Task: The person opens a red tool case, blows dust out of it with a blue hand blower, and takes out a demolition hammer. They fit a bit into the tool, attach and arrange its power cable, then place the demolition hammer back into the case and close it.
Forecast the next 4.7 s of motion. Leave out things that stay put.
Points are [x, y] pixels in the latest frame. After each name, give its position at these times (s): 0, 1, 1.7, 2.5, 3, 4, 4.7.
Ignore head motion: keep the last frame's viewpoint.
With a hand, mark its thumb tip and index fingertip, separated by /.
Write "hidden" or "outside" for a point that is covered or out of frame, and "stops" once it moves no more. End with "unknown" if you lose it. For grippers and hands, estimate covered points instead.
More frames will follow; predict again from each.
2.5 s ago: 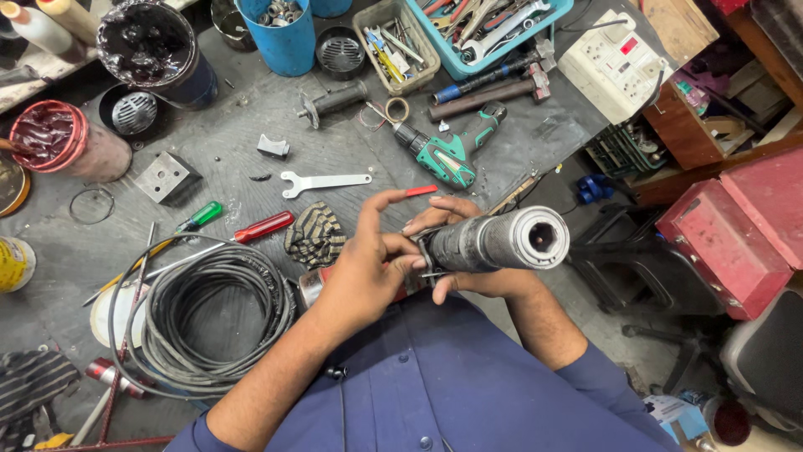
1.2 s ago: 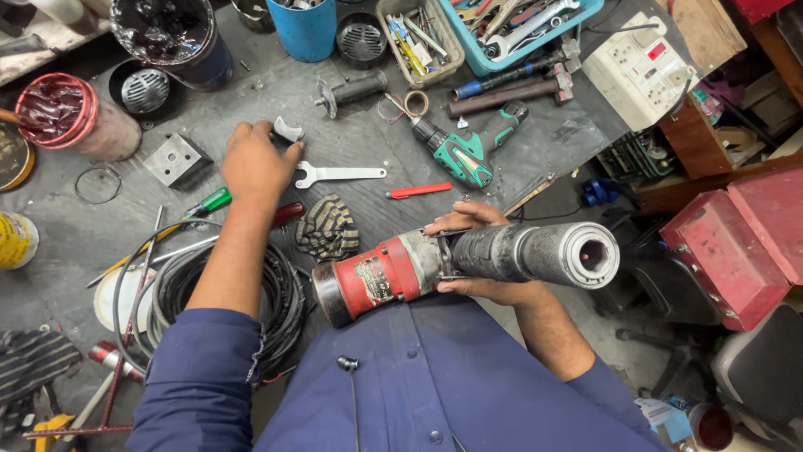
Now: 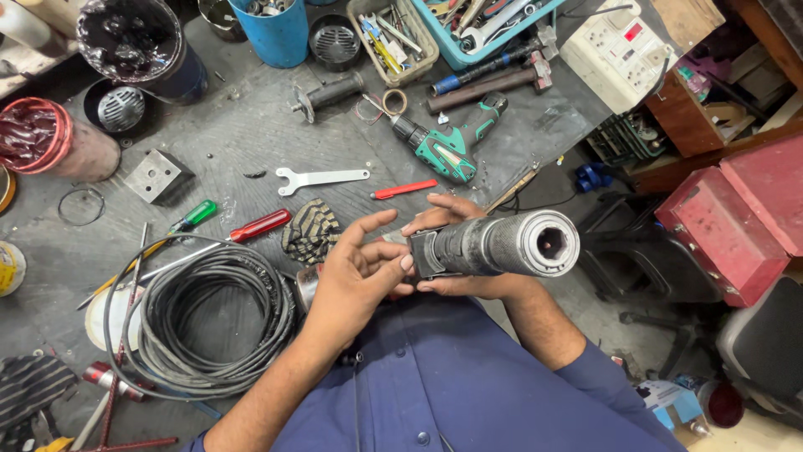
red and grey demolition hammer: [429, 254] [421, 257] [422, 258] [424, 261] [421, 263] [380, 200] [371, 183]
black side handle with round flange: [330, 97] [296, 117] [208, 201] [335, 285] [320, 287] [272, 246] [241, 287]
beige and black striped rag: [311, 231] [311, 231] [311, 231] [311, 231] [311, 231] [311, 231] [293, 234]
grey curved clamp block: [415, 255] [428, 258] [427, 258] [430, 262] [428, 264] [336, 175] [339, 179]
left hand: [408, 261]/[392, 215] [298, 124]/[243, 79] [192, 180]/[196, 168] [330, 290]/[312, 275] [291, 290]/[307, 260] [280, 260]/[271, 243] [279, 296]/[262, 268]
right hand: [425, 290]/[430, 200] [422, 283]/[430, 232] [422, 279]/[431, 228] [427, 284]/[435, 233] [425, 282]/[434, 233] [347, 180]/[357, 164] [316, 237]/[305, 212]

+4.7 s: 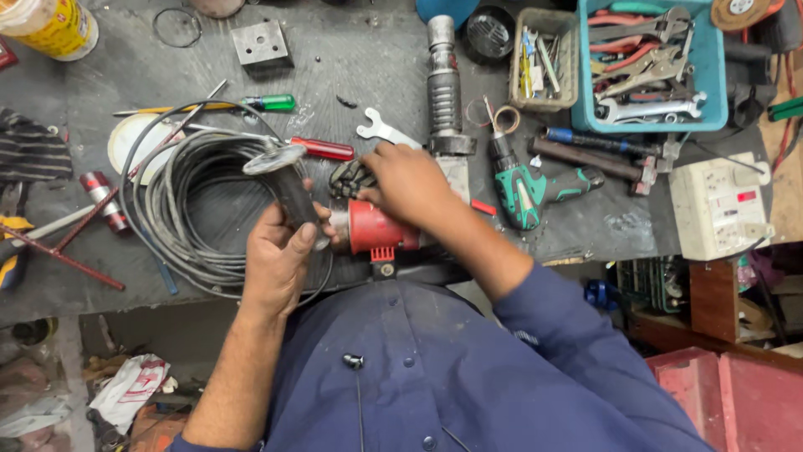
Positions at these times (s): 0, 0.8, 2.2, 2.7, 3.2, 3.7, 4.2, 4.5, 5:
black side handle with round flange: [291, 195] [250, 302] [331, 309] [382, 292] [421, 365] [403, 305] [332, 260] [326, 257] [353, 285]
beige and black striped rag: [350, 178] [240, 287] [367, 317] [418, 277] [453, 372] [436, 292] [687, 231] [463, 297] [423, 302]
left hand: [310, 225]/[307, 190] [258, 314]/[245, 277] [315, 325]/[314, 307] [383, 320]/[382, 281] [421, 396]/[405, 395] [409, 331]/[402, 296] [324, 237]/[353, 246] [304, 247]/[335, 244] [376, 300]/[369, 267]
right hand: [367, 194]/[371, 166] [266, 300]/[252, 282] [362, 309]/[366, 292] [445, 287]/[421, 245] [444, 384]/[428, 323] [457, 249]/[432, 249] [750, 239]/[696, 206] [463, 315]/[487, 284] [401, 340]/[441, 270]

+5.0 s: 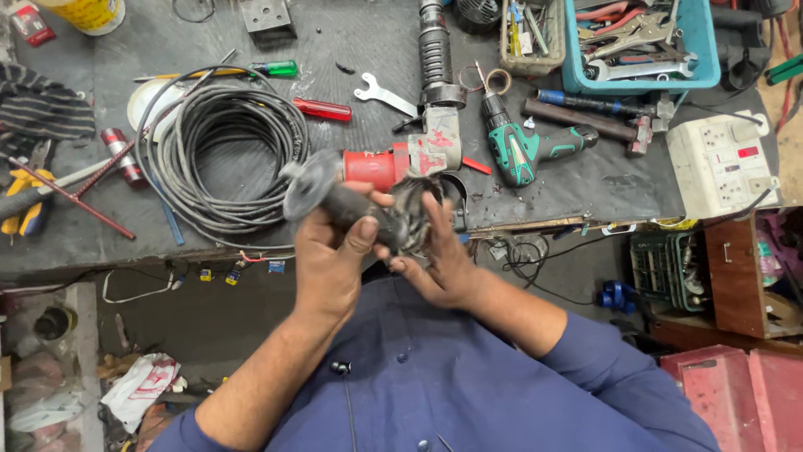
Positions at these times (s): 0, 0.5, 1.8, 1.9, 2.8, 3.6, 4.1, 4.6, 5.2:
red and grey demolition hammer: [439, 132] [439, 132] [439, 132] [439, 132] [439, 132] [439, 132] [439, 132] [439, 132] [457, 151]
black side handle with round flange: [345, 205] [338, 186] [193, 242] [179, 224] [63, 223] [180, 264] [286, 197] [385, 21] outside
beige and black striped rag: [412, 216] [406, 208] [357, 244] [339, 236] [211, 212] [201, 155] [197, 128] [188, 128] [188, 128]
left hand: [366, 217]/[361, 191] [333, 207]/[327, 157] [301, 265]/[321, 225] [300, 261]/[317, 227] [219, 269]/[196, 231] [283, 269]/[291, 245] [227, 176]/[211, 131] [404, 83]/[396, 81] [490, 30]/[460, 2]
right hand: [393, 264]/[430, 187] [431, 246]/[441, 200] [342, 218]/[332, 179] [321, 199]/[318, 140] [295, 203]/[301, 213] [293, 237]/[306, 236] [381, 212]/[386, 207] [442, 119]/[471, 82] [460, 134]/[466, 106]

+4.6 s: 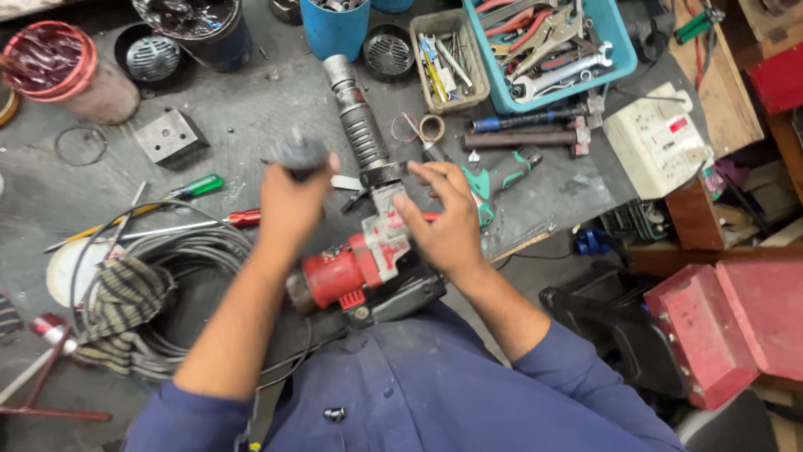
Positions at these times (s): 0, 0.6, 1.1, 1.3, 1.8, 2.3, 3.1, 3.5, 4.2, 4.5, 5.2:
red and grey demolition hammer: [389, 216] [412, 225] [466, 227] [444, 254] [446, 268] [443, 246] [440, 255] [441, 255] stops
black side handle with round flange: [300, 161] [380, 114] [534, 292] [381, 234] [366, 181] [421, 277] [374, 234] stops
grey curved clamp block: hidden hidden [388, 188] [384, 183] [379, 178] [421, 245] [354, 231] stops
small black clamp piece: [354, 202] [354, 202] [354, 202] [354, 202] [354, 202] [354, 202] [354, 202] [372, 219] [414, 260] [415, 242] [428, 249]
left hand: [336, 168]/[326, 164] [410, 125]/[370, 97] [518, 250]/[499, 164] [386, 235]/[380, 182] [364, 190]/[360, 163] [401, 277]/[376, 236] [349, 203]/[342, 187] [342, 198]/[342, 183] [409, 257]/[404, 254] [421, 254]/[405, 236] [438, 267]/[423, 264]
right hand: [388, 211]/[405, 165] [409, 212]/[405, 174] [445, 266]/[439, 200] [451, 288]/[445, 226] [453, 299]/[457, 226] [427, 273]/[441, 216] [430, 280]/[458, 198] [429, 282]/[458, 193] [431, 279]/[435, 233] [431, 276]/[441, 225] [438, 295]/[438, 206]

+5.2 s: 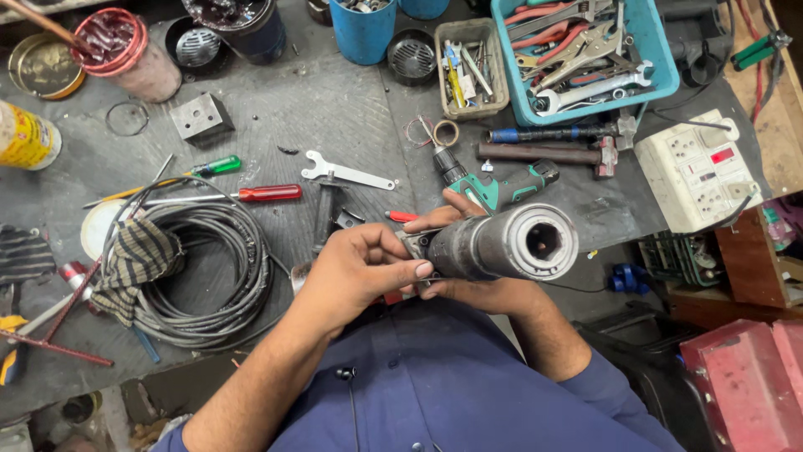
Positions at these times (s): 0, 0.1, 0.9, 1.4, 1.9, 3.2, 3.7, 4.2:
black side handle with round flange: [326, 211] [326, 211] [326, 211] [326, 211] [326, 211] [326, 211] [319, 203] [285, 284]
grey curved clamp block: [348, 220] [348, 220] [348, 220] [348, 220] [332, 200] [423, 262] [424, 262] [422, 255]
left hand: [422, 267]/[409, 263] [426, 266]/[411, 264] [424, 260]/[414, 259] [331, 221]/[341, 192] [327, 227]/[337, 186] [373, 232]/[356, 236] [334, 222]/[314, 194] [350, 304]/[354, 259]
right hand: [420, 296]/[429, 206] [422, 297]/[440, 191] [418, 292]/[440, 195] [420, 291]/[447, 184] [421, 290]/[444, 181] [419, 294]/[429, 215] [421, 292]/[431, 210] [418, 287]/[419, 218]

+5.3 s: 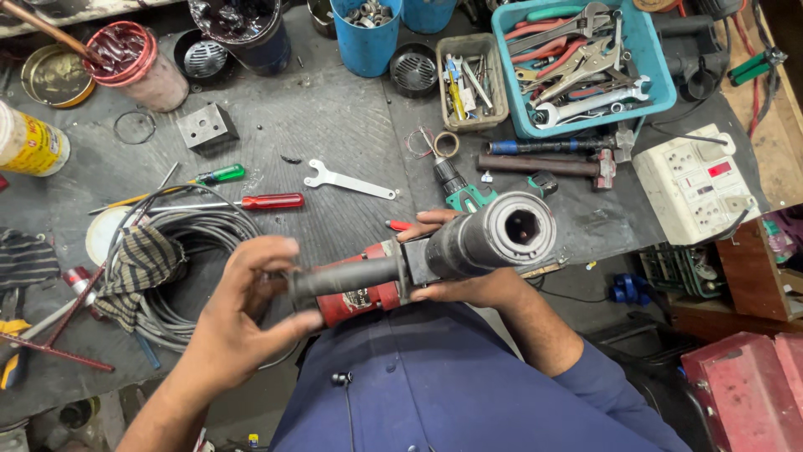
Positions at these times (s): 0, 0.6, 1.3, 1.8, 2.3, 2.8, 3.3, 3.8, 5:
red and grey demolition hammer: [427, 260] [426, 262] [426, 263] [427, 265] [424, 257] [423, 245] [397, 205] [397, 218] [402, 246]
black side handle with round flange: [350, 276] [345, 290] [352, 286] [351, 285] [346, 280] [365, 265] [352, 172] [349, 196] [343, 274]
grey curved clamp block: [418, 261] [420, 263] [417, 265] [417, 267] [415, 257] [412, 239] [378, 159] [378, 176] [386, 235]
left hand: [304, 314]/[300, 269] [308, 311]/[312, 270] [298, 317]/[299, 272] [311, 303]/[326, 263] [328, 296]/[334, 269] [379, 292]/[375, 277] [335, 174]/[335, 165] [346, 202]/[333, 189] [370, 275]/[347, 256]
right hand: [415, 300]/[419, 216] [416, 300]/[423, 213] [413, 302]/[420, 205] [414, 306]/[428, 192] [412, 302]/[423, 191] [408, 279]/[421, 198] [378, 185]/[395, 132] [376, 203]/[390, 144] [474, 435]/outside

